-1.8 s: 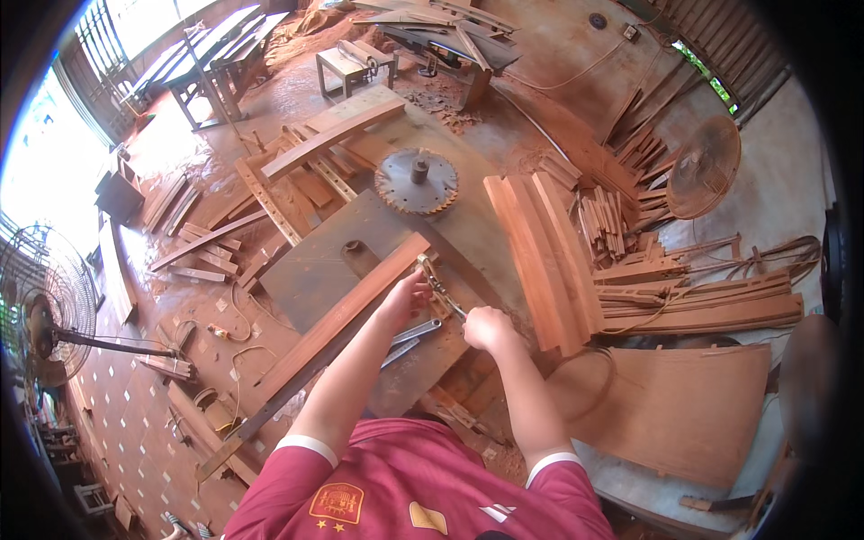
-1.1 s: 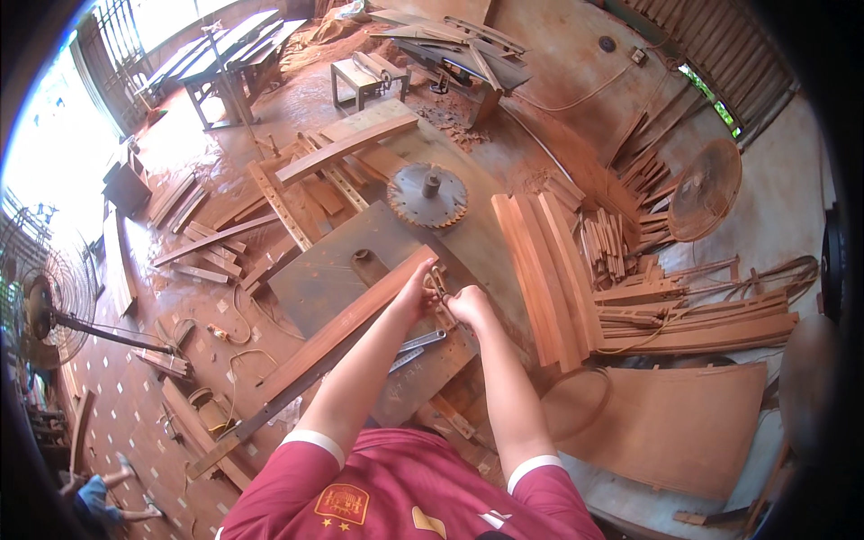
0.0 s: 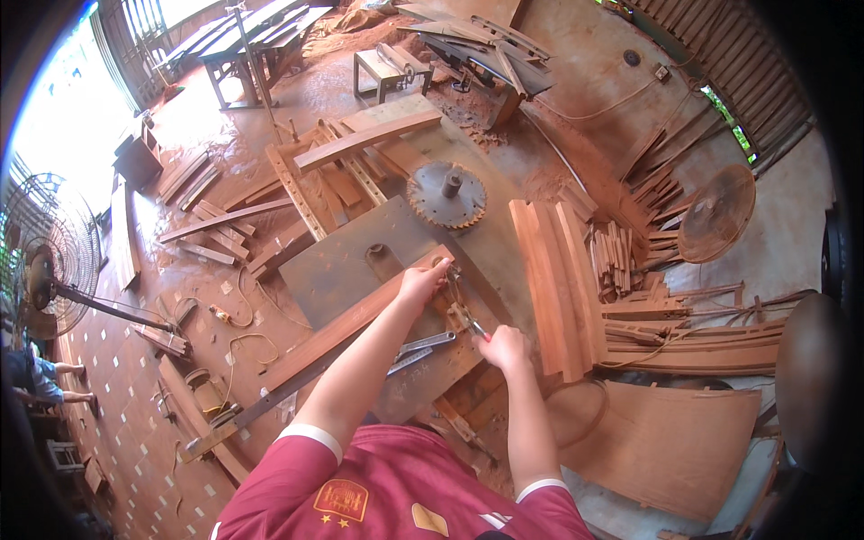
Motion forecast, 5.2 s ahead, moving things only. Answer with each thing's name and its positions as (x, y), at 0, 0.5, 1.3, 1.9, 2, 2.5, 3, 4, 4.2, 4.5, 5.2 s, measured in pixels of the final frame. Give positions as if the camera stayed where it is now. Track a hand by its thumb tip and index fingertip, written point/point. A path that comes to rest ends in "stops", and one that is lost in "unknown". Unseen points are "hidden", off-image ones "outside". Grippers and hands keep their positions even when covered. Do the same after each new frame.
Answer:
long reddish wooden plank: (362, 315) (360, 313) (367, 314) (358, 303) (356, 304) (345, 311) (343, 311) (342, 325) (344, 325) (349, 332) (353, 339)
red-handled toggle clamp: (460, 313) (459, 314) (461, 316) (454, 302) (456, 300) (477, 296) (478, 296) (464, 306) (467, 306) (469, 313) (475, 318)
left hand: (448, 262)/(442, 279) (434, 253)/(435, 266) (344, 364)/(306, 332) (338, 347)/(302, 320) (338, 347)/(301, 319) (334, 331)/(309, 317) (344, 327)/(321, 309) (387, 303)/(376, 284) (389, 305)/(379, 287) (394, 312)/(383, 293) (405, 334)/(387, 299)
right hand: (472, 343)/(494, 341) (476, 340)/(488, 346) (471, 344)/(478, 354) (466, 328)/(473, 338) (467, 327)/(475, 337) (486, 328)/(491, 336) (487, 328)/(491, 334) (450, 261)/(449, 248) (456, 257)/(455, 251) (460, 265)/(459, 260) (449, 272)/(458, 258)

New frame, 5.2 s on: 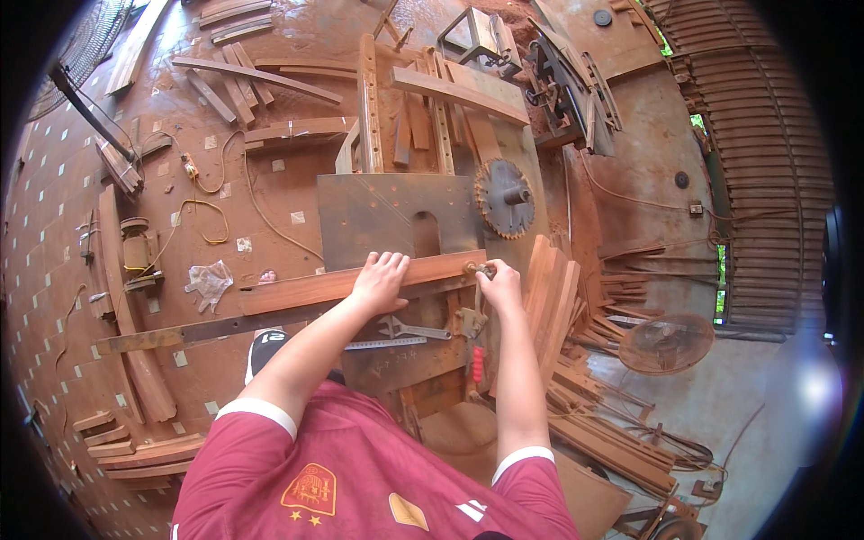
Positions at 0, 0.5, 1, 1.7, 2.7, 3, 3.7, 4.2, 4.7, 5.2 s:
right hand: (475, 271)/(487, 261) (457, 373)/(465, 382) (479, 366)/(483, 379) (465, 348)/(464, 356) (489, 350)/(497, 361) (487, 354)/(494, 365) (476, 349)/(475, 361) (478, 350)/(479, 363) stops

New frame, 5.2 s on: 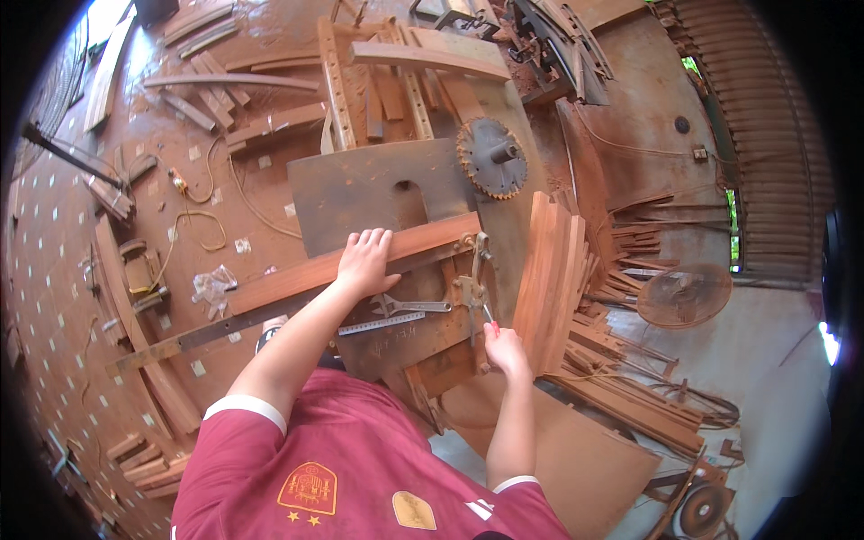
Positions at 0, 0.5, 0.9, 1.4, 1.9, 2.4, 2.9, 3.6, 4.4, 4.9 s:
long reddish wooden plank: (337, 266) (371, 255) (364, 251) (364, 248) (362, 255) (379, 255) (390, 258) (395, 263) stops
red-handled toggle clamp: (474, 292) (475, 290) (477, 289) (477, 288) (477, 298) (486, 307) (490, 300) (479, 288) (494, 301) (489, 305)
left hand: (396, 277)/(388, 233) (393, 275)/(383, 230) (395, 273)/(386, 229) (394, 273)/(383, 229) (404, 273)/(395, 229) (478, 291)/(498, 255) (468, 278)/(493, 257) (467, 277)/(472, 260) (466, 271)/(485, 257) (464, 255)/(484, 241)
right hand: (486, 323)/(492, 339) (488, 298)/(506, 309) (481, 273)/(481, 284) (483, 273)/(477, 284) (501, 301)/(516, 301) (511, 298)/(495, 316) (506, 286)/(490, 308) (505, 299)/(486, 317) (505, 307)/(486, 324) (500, 314)/(483, 331)

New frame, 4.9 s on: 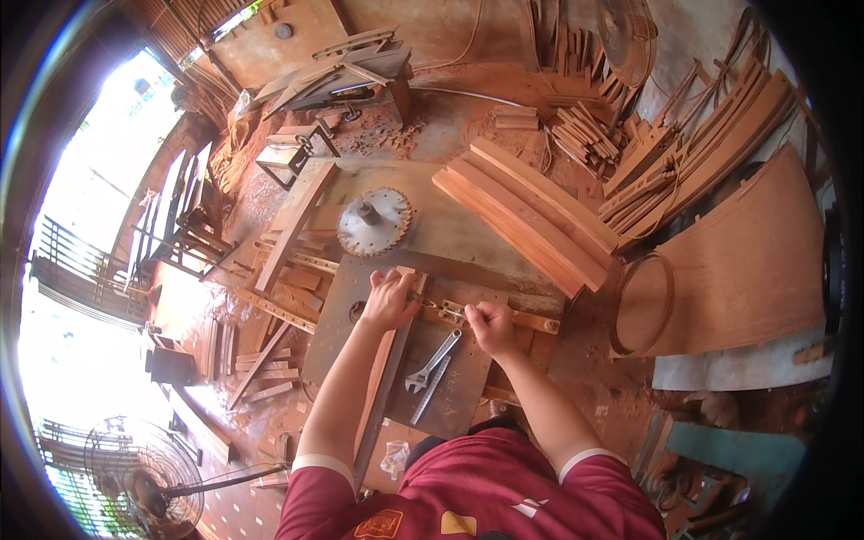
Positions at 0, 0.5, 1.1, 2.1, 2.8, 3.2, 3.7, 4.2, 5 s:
long reddish wooden plank: (382, 358) (379, 358) (380, 350) (372, 357) (361, 351) (349, 350) (342, 349) (338, 347) (322, 346)
red-handled toggle clamp: (451, 312) (452, 313) (451, 314) (440, 308) (437, 300) (426, 296) (419, 293) (419, 290) (400, 283)
sliding metal saw table with fence: (401, 351) (401, 351) (401, 351) (383, 349) (376, 344) (369, 339) (365, 337) (363, 335) (349, 331)
left hand: (416, 301)/(415, 278) (412, 298)/(410, 280) (402, 290)/(397, 275) (365, 388)/(343, 389) (358, 381)/(337, 384) (347, 375)/(328, 378) (342, 372)/(323, 375) (353, 373)/(320, 372) (337, 363)/(306, 363)
right hand: (466, 306)/(478, 327) (472, 309)/(482, 329) (486, 323)/(497, 332) (449, 330)/(484, 328) (456, 317)/(477, 322) (444, 312)/(464, 317) (436, 308)/(457, 313) (434, 307)/(455, 311) (415, 299)/(436, 302)

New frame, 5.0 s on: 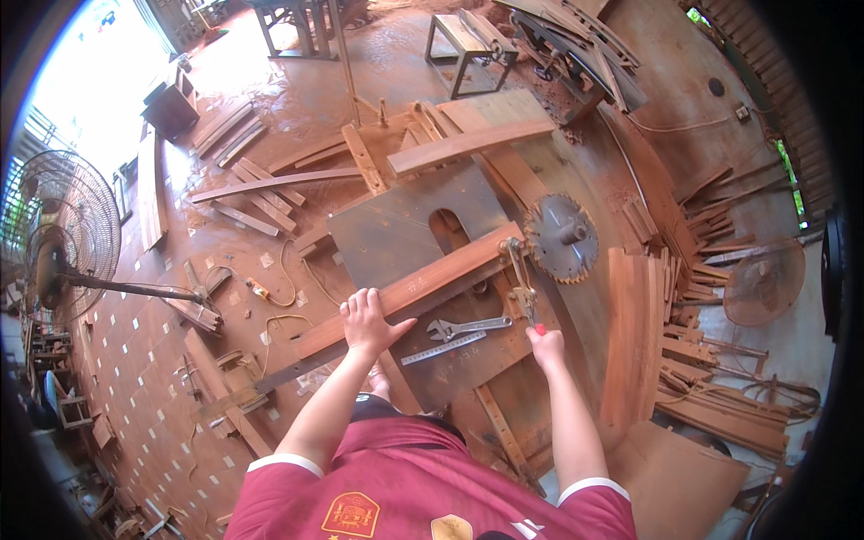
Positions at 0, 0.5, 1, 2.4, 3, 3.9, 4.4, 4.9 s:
long reddish wooden plank: (409, 289) (407, 285) (408, 286) (435, 346) (442, 360) (452, 370) stops
red-handled toggle clamp: (524, 300) (524, 297) (526, 297) (545, 337) (550, 351) stops
sliding metal saw table with fence: (436, 289) (434, 286) (437, 286) (477, 337) (482, 351) (489, 361) stops
left hand: (411, 320)/(374, 291) (410, 317)/(373, 287) (414, 318)/(377, 289) (443, 369)/(405, 346) (449, 384)/(412, 362) (454, 393)/(418, 373) stops
right hand: (526, 329)/(534, 344) (526, 325)/(535, 339) (530, 325)/(537, 337) (547, 366)/(552, 372) (551, 379)/(555, 386) (555, 386)/(559, 393) stops

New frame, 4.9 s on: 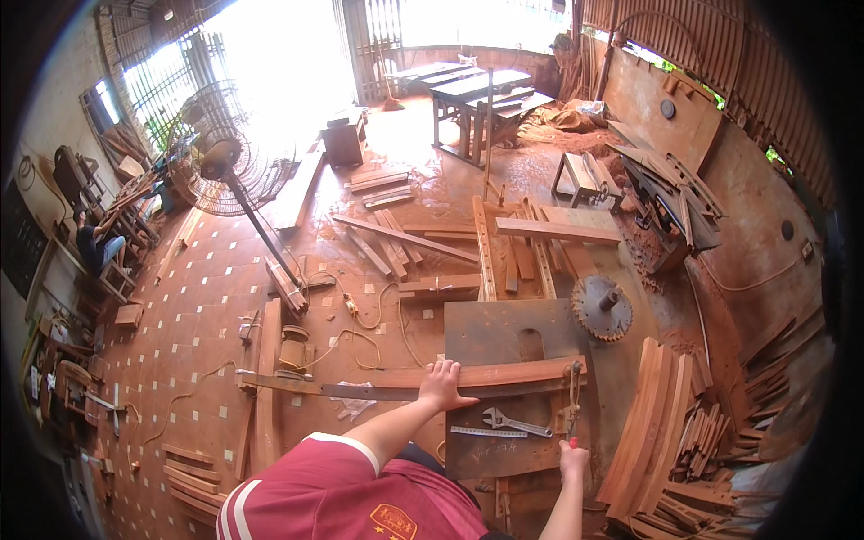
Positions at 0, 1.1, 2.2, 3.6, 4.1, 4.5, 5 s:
long reddish wooden plank: (481, 375) (485, 376) (483, 361) (480, 333) (479, 324) (478, 317) (479, 307)
red-handled toggle clamp: (571, 413) (568, 419) (565, 406) (565, 379) (567, 371) (568, 366) (562, 353)
sliding metal saw table with fence: (513, 386) (507, 387) (500, 373) (500, 346) (501, 339) (501, 333) (497, 319)
left hand: (475, 399)/(455, 367) (472, 401)/(454, 366) (470, 386)/(452, 352) (471, 358)/(452, 324) (473, 348)/(454, 316) (473, 340)/(455, 309) (471, 329)/(453, 298)
right hand: (561, 441)/(563, 455) (559, 441)/(561, 457) (557, 429)/(558, 446) (557, 403)/(561, 420) (560, 396)/(564, 413) (560, 390)/(564, 406) (556, 376)/(562, 392)

